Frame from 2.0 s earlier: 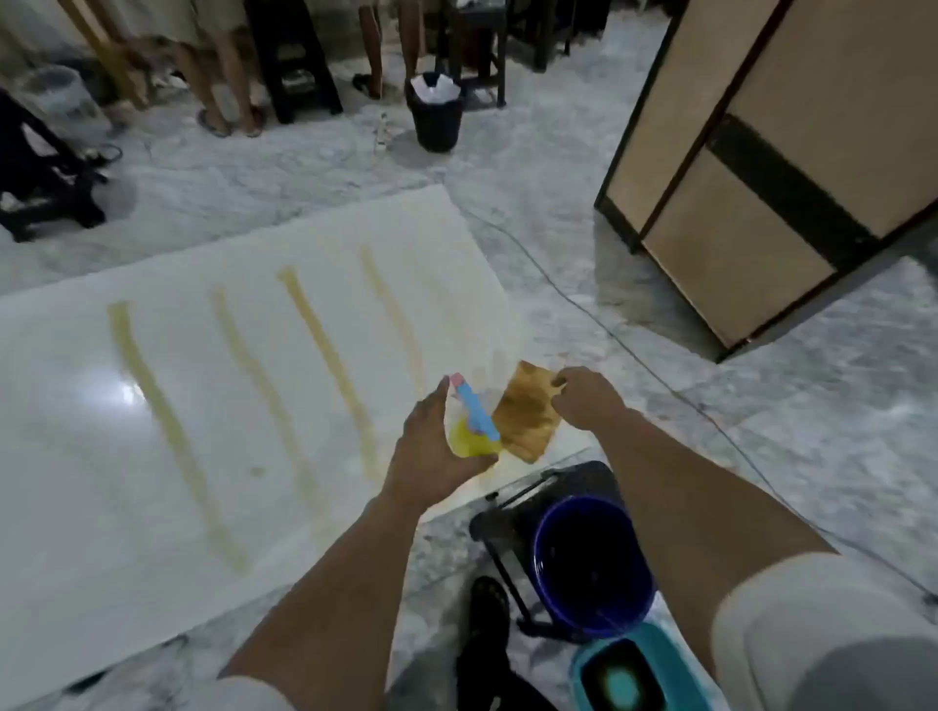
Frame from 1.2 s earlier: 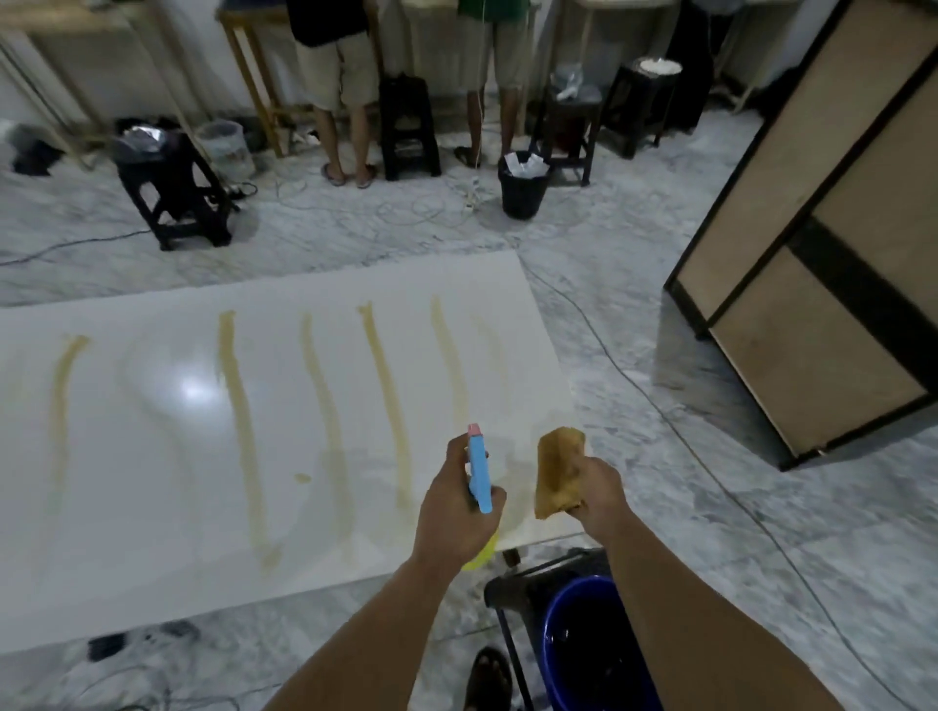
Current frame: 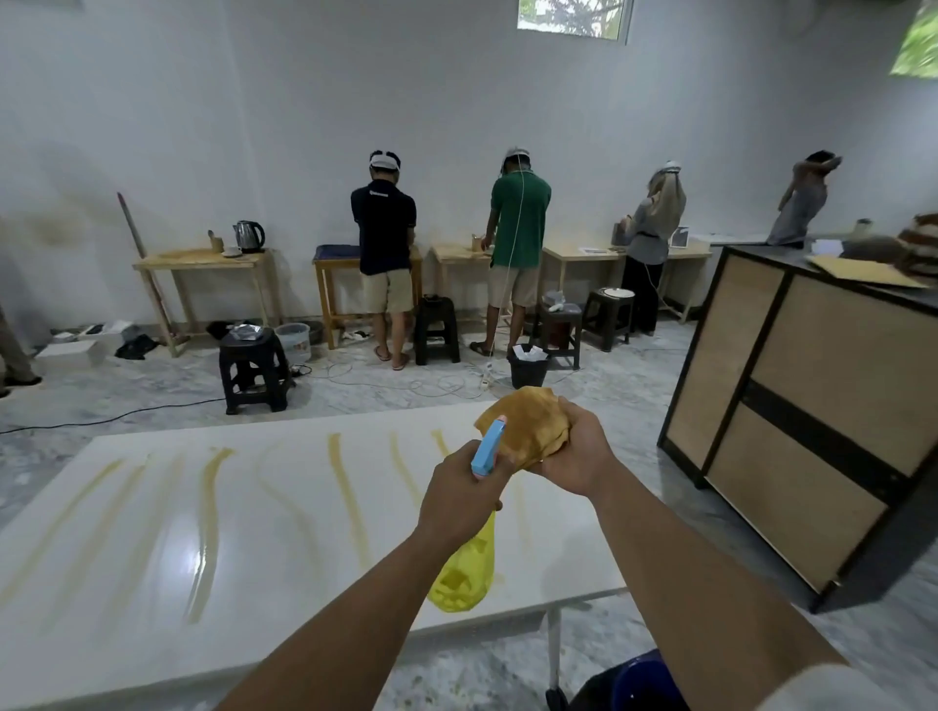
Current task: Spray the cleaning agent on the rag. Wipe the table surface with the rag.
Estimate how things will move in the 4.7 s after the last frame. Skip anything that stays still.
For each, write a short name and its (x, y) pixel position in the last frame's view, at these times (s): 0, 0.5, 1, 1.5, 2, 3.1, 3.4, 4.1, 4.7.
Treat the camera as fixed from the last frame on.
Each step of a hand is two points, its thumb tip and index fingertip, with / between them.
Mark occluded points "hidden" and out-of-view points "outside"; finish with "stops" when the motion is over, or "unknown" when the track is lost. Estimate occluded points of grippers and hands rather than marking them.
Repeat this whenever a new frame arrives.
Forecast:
yellow spray bottle with blue trigger head: (469, 535) (478, 536) (471, 552) (470, 560) (495, 490) (497, 435) (502, 461) (498, 557) (487, 457)
yellow-brown rag: (525, 425) (538, 417) (544, 420) (548, 442) (542, 501) (528, 432) (546, 471) (584, 652) (556, 426)
left hand: (507, 455)/(499, 470) (531, 449)/(516, 464) (527, 466)/(511, 488) (530, 483)/(507, 502) (521, 451)/(516, 459) (505, 412)/(502, 419) (512, 434)/(508, 440) (516, 512)/(511, 521) (499, 427)/(497, 430)
right hand: (552, 400)/(516, 410) (571, 392)/(535, 402) (578, 393)/(542, 402) (583, 414)/(545, 425) (555, 476)/(540, 490) (520, 444)/(515, 438) (538, 488)/(532, 477) (582, 663)/(568, 641) (566, 416)/(556, 423)

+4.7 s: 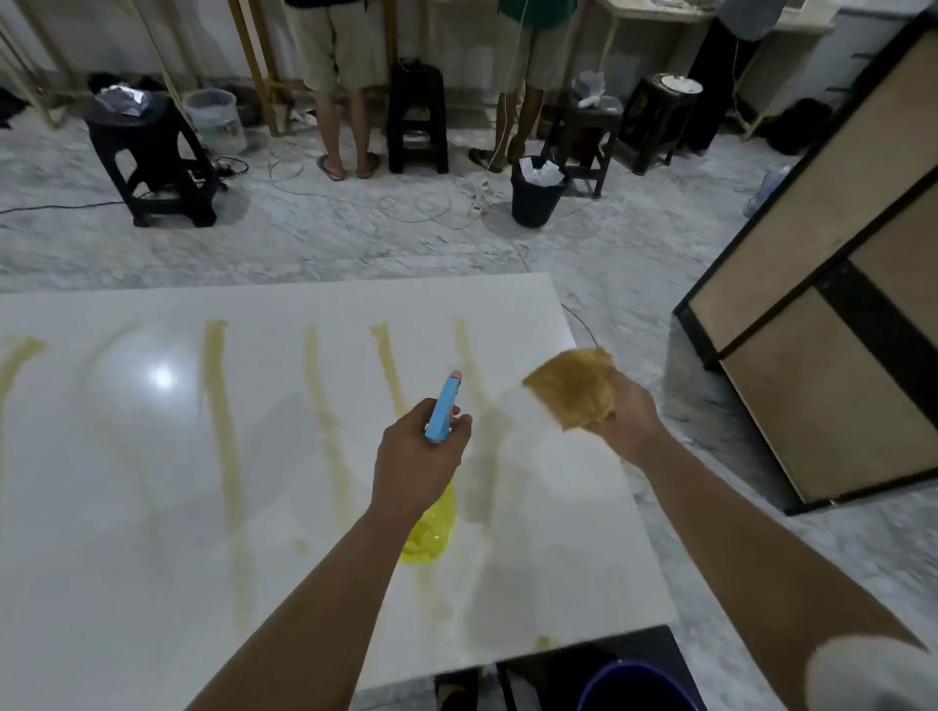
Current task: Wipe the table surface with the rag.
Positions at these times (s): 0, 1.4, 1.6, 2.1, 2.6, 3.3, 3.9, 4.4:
yellow spray bottle with blue trigger head: (432, 484) (387, 670) outside outside outside outside outside (343, 428)
yellow-brown rag: (573, 387) (499, 536) (511, 603) (624, 557) (546, 630) (419, 645) (443, 568) (457, 292)
left hand: (465, 418)/(461, 420) (427, 592)/(425, 593) (427, 677)/(424, 678) (452, 686)/(446, 698) (419, 708)/outside outside outside (362, 378)/(365, 367)
right hand: (595, 374)/(574, 379) (478, 582)/(474, 540) (492, 647)/(488, 609) (634, 575)/(619, 576) (505, 666)/(522, 615) (373, 701)/(380, 643) (485, 549)/(454, 536) (463, 259)/(452, 284)

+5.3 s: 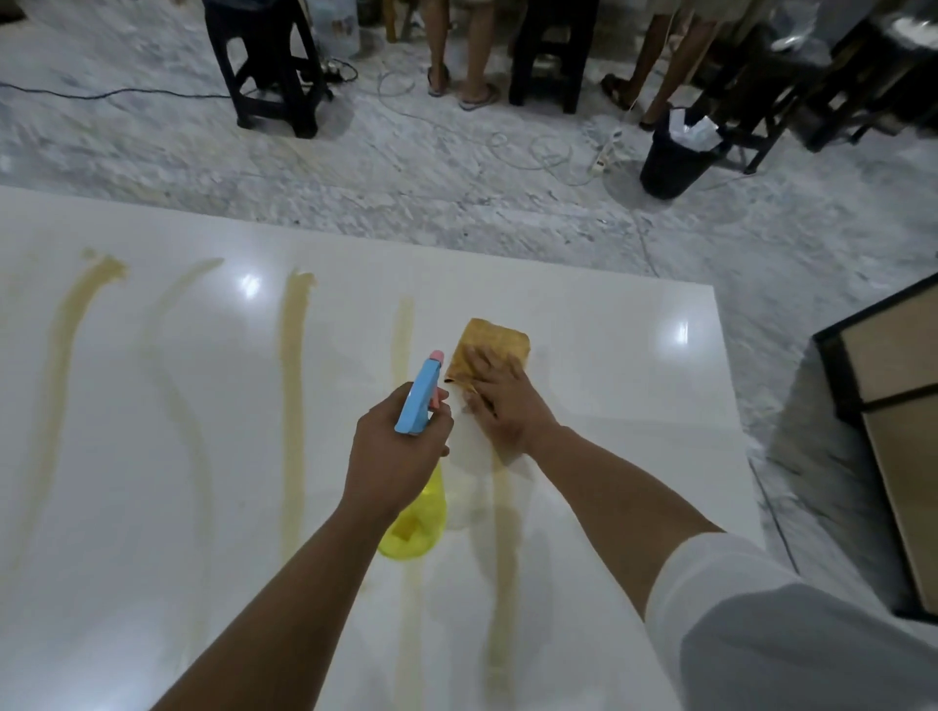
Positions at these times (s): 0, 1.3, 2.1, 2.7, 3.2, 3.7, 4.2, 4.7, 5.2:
yellow spray bottle with blue trigger head: (416, 476) outside outside outside (241, 561) (275, 421) (220, 617) outside outside
yellow-brown rag: (488, 356) outside outside outside (439, 292) (401, 289) (404, 485) outside outside
left hand: (439, 406)/(445, 406) outside outside outside (286, 463)/(283, 460) (295, 362)/(293, 356) (258, 526)/(253, 524) outside outside
right hand: (470, 391)/(459, 373) outside outside outside (461, 260)/(429, 284) (387, 325)/(386, 309) (388, 543)/(386, 502) outside outside

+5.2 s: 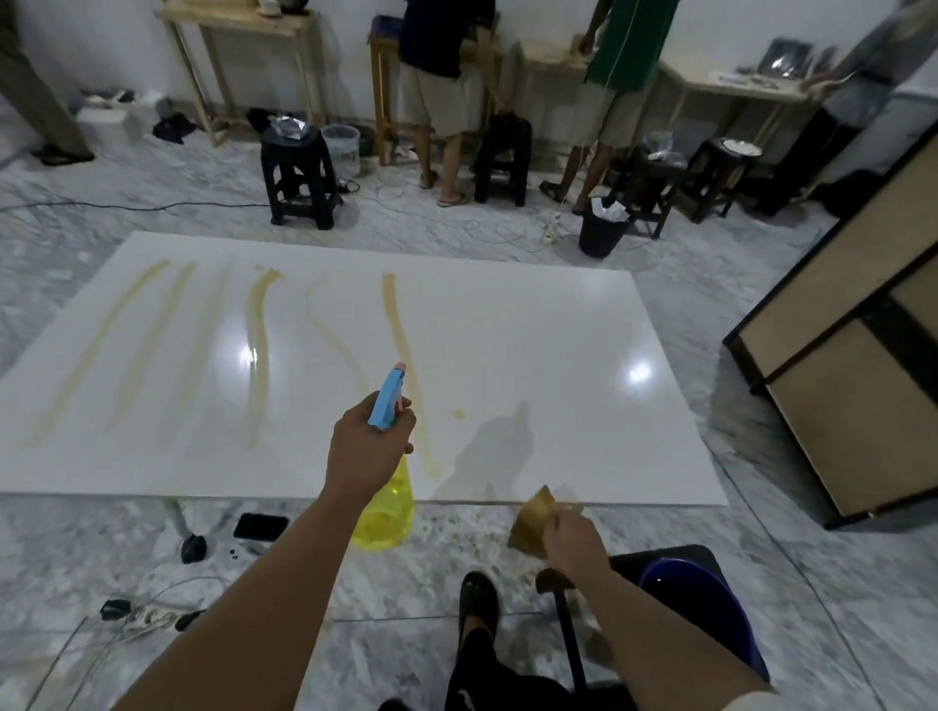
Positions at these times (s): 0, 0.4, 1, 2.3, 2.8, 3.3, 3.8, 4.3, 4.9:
yellow spray bottle with blue trigger head: (384, 474) (396, 464) (374, 460) (425, 472) (414, 486) (403, 494) (382, 469) (375, 332) (367, 318)
yellow-brown rag: (536, 523) (574, 438) (555, 371) (520, 332) (529, 321) (532, 338) (481, 429) (452, 291) (413, 266)
left hand: (406, 412)/(407, 409) (425, 398)/(423, 396) (405, 385)/(405, 387) (473, 395)/(464, 403) (473, 408)/(465, 415) (463, 418)/(455, 424) (410, 402)/(406, 416) (389, 295)/(388, 302) (374, 293)/(377, 286)
right hand: (553, 513)/(550, 534) (602, 426)/(577, 428) (585, 367)/(549, 352) (564, 299)/(515, 312) (577, 291)/(532, 302) (580, 312)/(535, 319) (510, 394)/(475, 416) (462, 266)/(452, 278) (404, 283)/(402, 275)

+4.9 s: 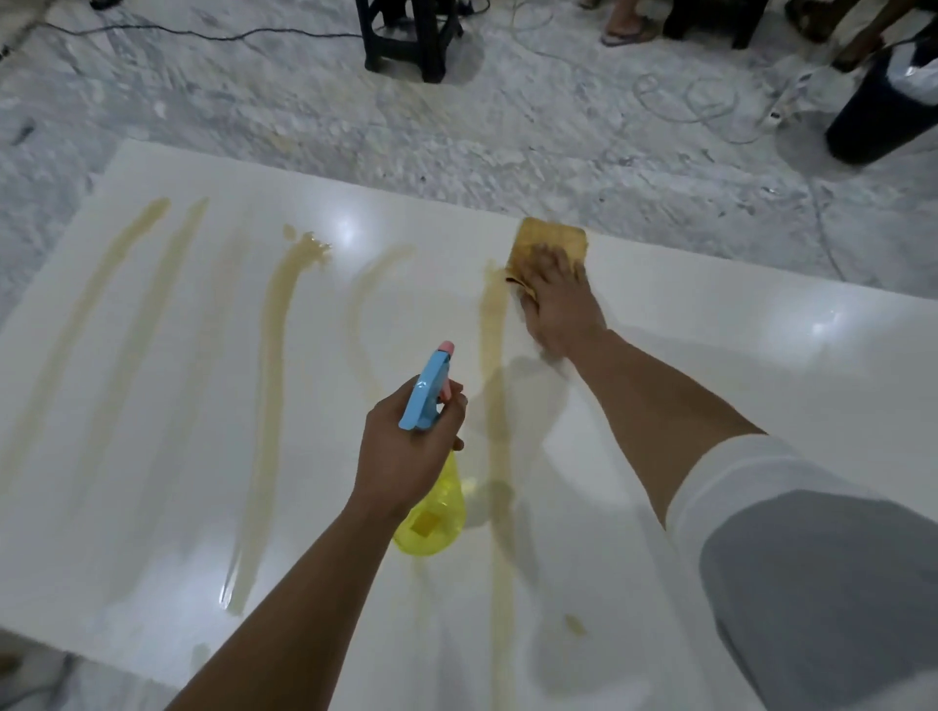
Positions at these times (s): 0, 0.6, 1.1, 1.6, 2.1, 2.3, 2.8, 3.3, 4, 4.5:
yellow spray bottle with blue trigger head: (428, 472) outside outside outside (425, 457) (423, 473) (407, 644) outside outside outside
yellow-brown rag: (545, 257) (571, 595) outside (649, 506) (503, 240) (497, 287) (496, 435) (511, 683) outside outside
left hand: (454, 396)/(460, 386) (436, 692)/(431, 690) outside (421, 656)/(411, 679) (444, 382)/(445, 379) (445, 398)/(445, 392) (436, 547)/(439, 551) outside outside outside
right hand: (523, 294)/(522, 266) (546, 659)/(551, 581) outside (697, 490)/(645, 470) (489, 266)/(490, 244) (485, 329)/(477, 296) (491, 487)/(474, 439) outside/(486, 669) outside outside

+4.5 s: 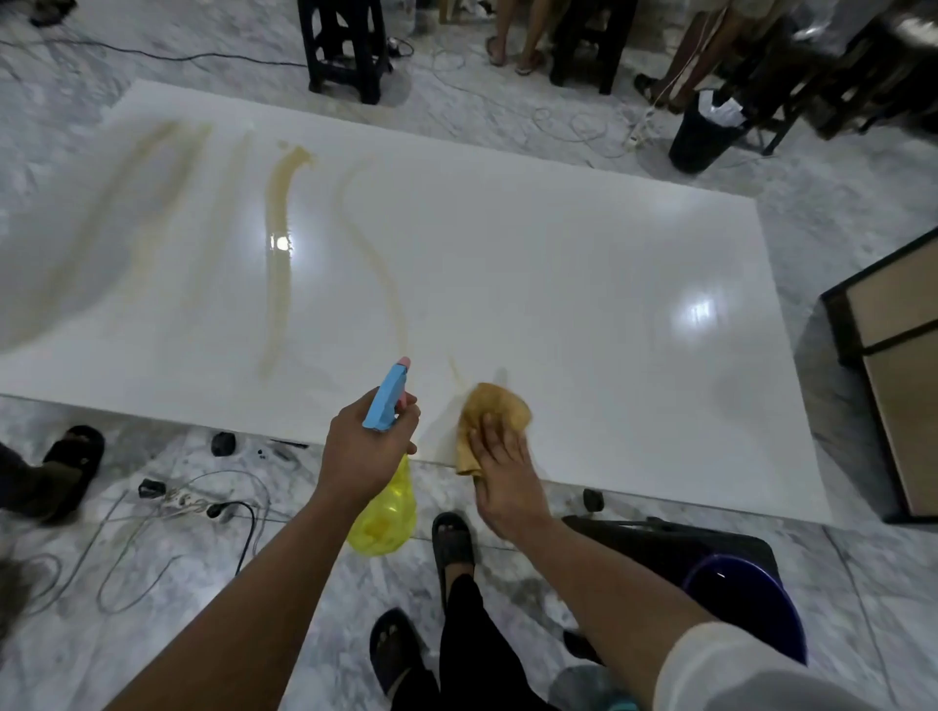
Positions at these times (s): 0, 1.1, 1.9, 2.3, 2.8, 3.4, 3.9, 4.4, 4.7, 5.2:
yellow spray bottle with blue trigger head: (383, 474) (361, 376) (367, 479) (385, 455) (388, 436) (374, 448) (284, 481) (314, 277) (320, 216) (308, 221)
yellow-brown rag: (491, 427) (456, 279) (489, 466) (604, 376) (566, 391) (538, 396) (456, 405) (448, 216) (412, 98) (354, 178)
left hand: (410, 409)/(411, 408) (378, 325)/(377, 322) (401, 406)/(400, 411) (417, 387)/(418, 388) (420, 375)/(418, 374) (405, 387)/(404, 389) (326, 397)/(325, 396) (341, 224)/(341, 217) (332, 178)/(333, 172) (321, 176)/(318, 178)
right hand: (476, 474)/(474, 430) (448, 315)/(445, 292) (485, 501)/(470, 484) (611, 365)/(604, 367) (543, 420)/(560, 387) (525, 429)/(534, 401) (483, 394)/(455, 382) (458, 188)/(442, 198) (408, 100)/(410, 113) (348, 203)/(340, 194)

